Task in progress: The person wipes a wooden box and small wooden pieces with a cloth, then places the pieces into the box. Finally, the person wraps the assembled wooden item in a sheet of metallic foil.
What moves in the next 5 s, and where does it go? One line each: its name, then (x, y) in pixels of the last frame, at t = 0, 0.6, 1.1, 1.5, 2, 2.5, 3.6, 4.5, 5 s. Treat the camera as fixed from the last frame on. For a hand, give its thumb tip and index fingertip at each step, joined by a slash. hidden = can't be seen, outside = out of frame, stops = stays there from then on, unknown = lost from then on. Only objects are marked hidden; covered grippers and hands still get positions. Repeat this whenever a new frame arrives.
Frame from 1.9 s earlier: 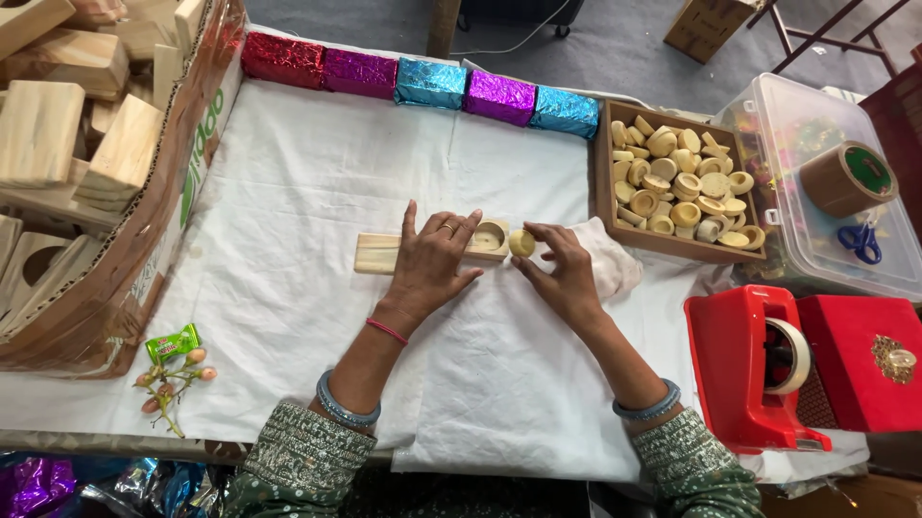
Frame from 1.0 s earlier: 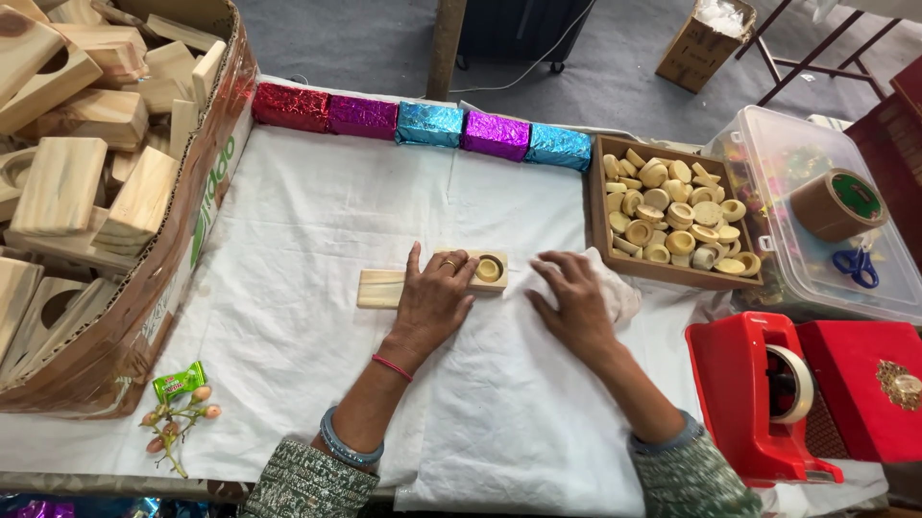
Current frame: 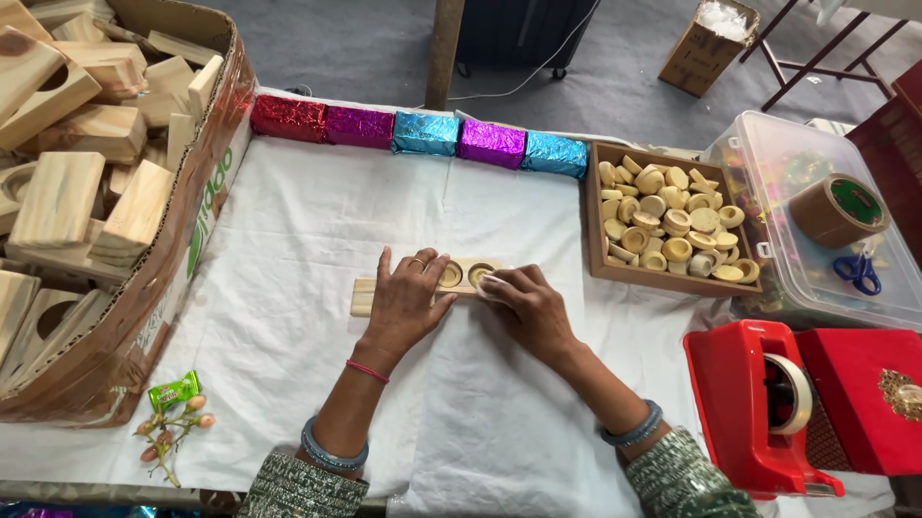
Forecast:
wooden box base with two round holes: (467, 278) (465, 284) (465, 284) (465, 284) (465, 284) (470, 287) (467, 310) (462, 301) (457, 303)
flat wooden box lid: (375, 298) (375, 298) (375, 298) (375, 298) (392, 318) (391, 302) (468, 301) (461, 293) (456, 296)
pale pink cloth: (501, 289) (539, 290) (543, 291) (542, 294) (567, 308) stops
left hand: (454, 299)/(444, 255) (450, 307)/(439, 256) (425, 324)/(401, 237) (358, 247)/(332, 255) (380, 274)/(360, 292) (385, 296)/(356, 274) (456, 327)/(451, 266) (445, 314)/(443, 241) (439, 312)/(433, 249)
right hand: (490, 302)/(482, 282) (530, 310)/(526, 283) (538, 306)/(531, 284) (533, 310)/(533, 285) (495, 317)/(504, 267) (485, 313)/(497, 268) (480, 322)/(485, 270) stops

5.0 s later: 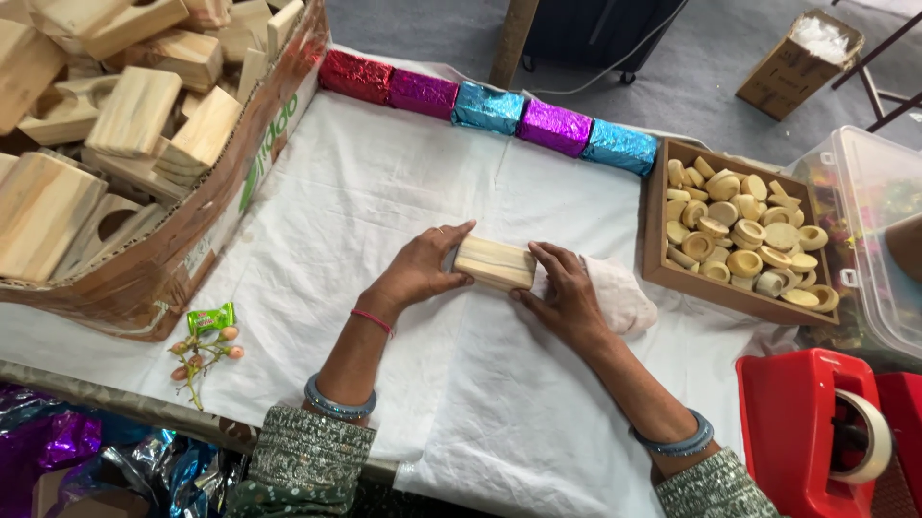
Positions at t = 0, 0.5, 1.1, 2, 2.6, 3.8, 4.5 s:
wooden box base with two round holes: (493, 276) (494, 276) (495, 263) (490, 255) (494, 270) (487, 249) (493, 267)
flat wooden box lid: (496, 260) (498, 259) (499, 245) (492, 237) (498, 254) (488, 233) (494, 251)
brown and silver foil sheet: hidden hidden outside outside outside outside (416, 288)
left hand: (472, 284)/(475, 219) (477, 281)/(476, 223) (306, 368)/(288, 308) outside outside outside (479, 348)/(489, 328)
right hand: (515, 294)/(531, 243) (518, 287)/(528, 248) (526, 276)/(530, 238) (513, 266)/(523, 232) (520, 284)/(527, 246) (515, 268)/(522, 230) (480, 329)/(489, 274)

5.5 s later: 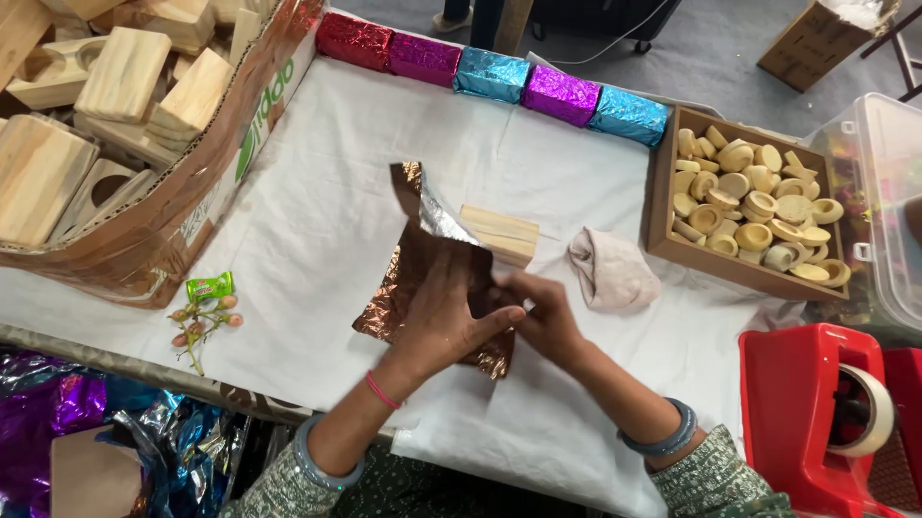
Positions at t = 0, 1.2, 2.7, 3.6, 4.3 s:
wooden box base with two round holes: (498, 249) (563, 214) (558, 209) (558, 192) (475, 245)
flat wooden box lid: (500, 230) (569, 199) (563, 194) (568, 176) (478, 226)
brown and silver foil sheet: (436, 281) (462, 221) (465, 247) stops
left hand: (524, 315)/(477, 232) (421, 190)/(459, 176) (514, 263)/(507, 216) (519, 264)/(510, 217) (434, 185)/(438, 179)
right hand: (499, 294)/(496, 288) (575, 231)/(595, 195) (579, 224)/(577, 196) (565, 227)/(596, 179) (493, 259)/(500, 213)

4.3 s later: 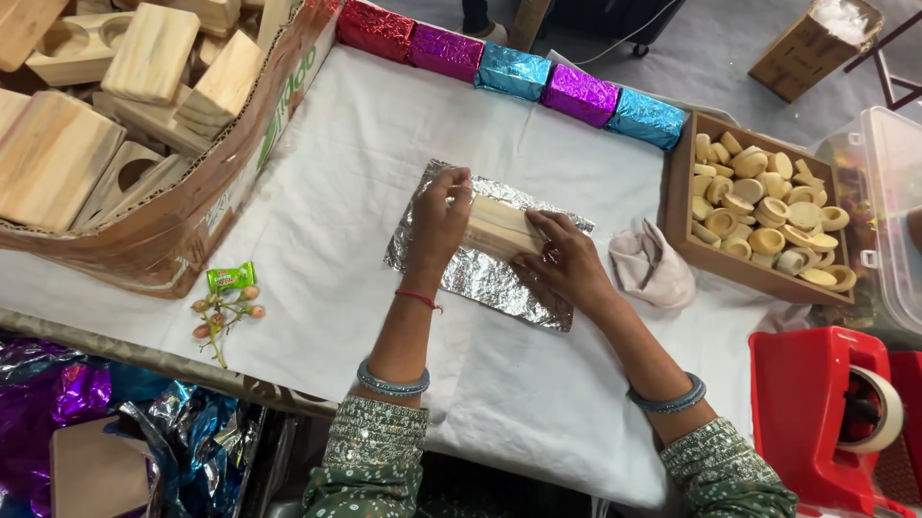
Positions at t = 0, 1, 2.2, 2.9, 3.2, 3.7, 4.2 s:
wooden box base with two round holes: (500, 242) (502, 245) (553, 248) hidden hidden hidden hidden
flat wooden box lid: (504, 223) (507, 227) (552, 227) (547, 213) (547, 213) (547, 213) hidden
brown and silver foil sheet: (490, 248) (504, 248) (545, 233) (547, 222) (538, 221) stops
left hand: (464, 179)/(465, 174) (438, 194)/(424, 178) (542, 219)/(536, 209) (490, 216)/(495, 209) (481, 206)/(479, 207) (474, 226)/(469, 210) (439, 172)/(429, 188)
right hand: (521, 256)/(529, 210) (580, 240)/(594, 217) (546, 290)/(554, 279) (583, 223)/(584, 220) (583, 220)/(584, 219) (572, 239)/(576, 229) (574, 237)/(584, 239)

